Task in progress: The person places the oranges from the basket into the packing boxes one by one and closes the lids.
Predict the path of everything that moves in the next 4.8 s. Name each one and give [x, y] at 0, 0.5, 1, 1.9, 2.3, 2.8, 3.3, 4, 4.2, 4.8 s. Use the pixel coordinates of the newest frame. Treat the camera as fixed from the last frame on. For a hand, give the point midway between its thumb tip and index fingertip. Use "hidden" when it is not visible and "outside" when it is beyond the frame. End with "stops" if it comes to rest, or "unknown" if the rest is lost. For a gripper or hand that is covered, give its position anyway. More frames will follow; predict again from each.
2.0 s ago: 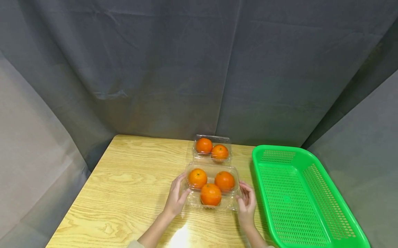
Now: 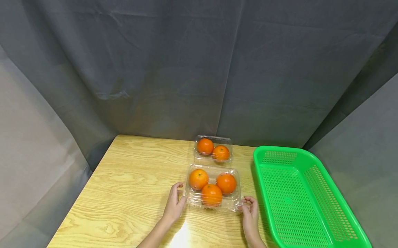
left hand: [190, 188] [191, 197] [192, 201] [192, 201] [192, 201] [192, 201] [191, 200] [192, 189] [194, 188] [199, 189]
right hand: [248, 199] [243, 203] [242, 206] [244, 207] [243, 207] [243, 207] [244, 205] [247, 198] [245, 196] [241, 195]

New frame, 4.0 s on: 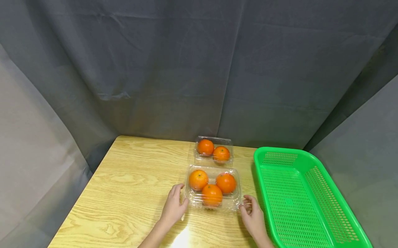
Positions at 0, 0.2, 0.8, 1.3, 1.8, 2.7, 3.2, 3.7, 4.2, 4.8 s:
right hand: [247, 199] [246, 197] [242, 196] [248, 198] [243, 206] [242, 203] [242, 203] [243, 203] [246, 198] [237, 195]

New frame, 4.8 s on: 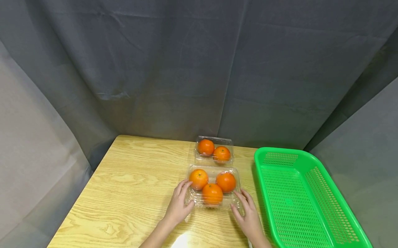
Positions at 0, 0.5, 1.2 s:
left hand: [199, 189] [199, 183] [200, 180]

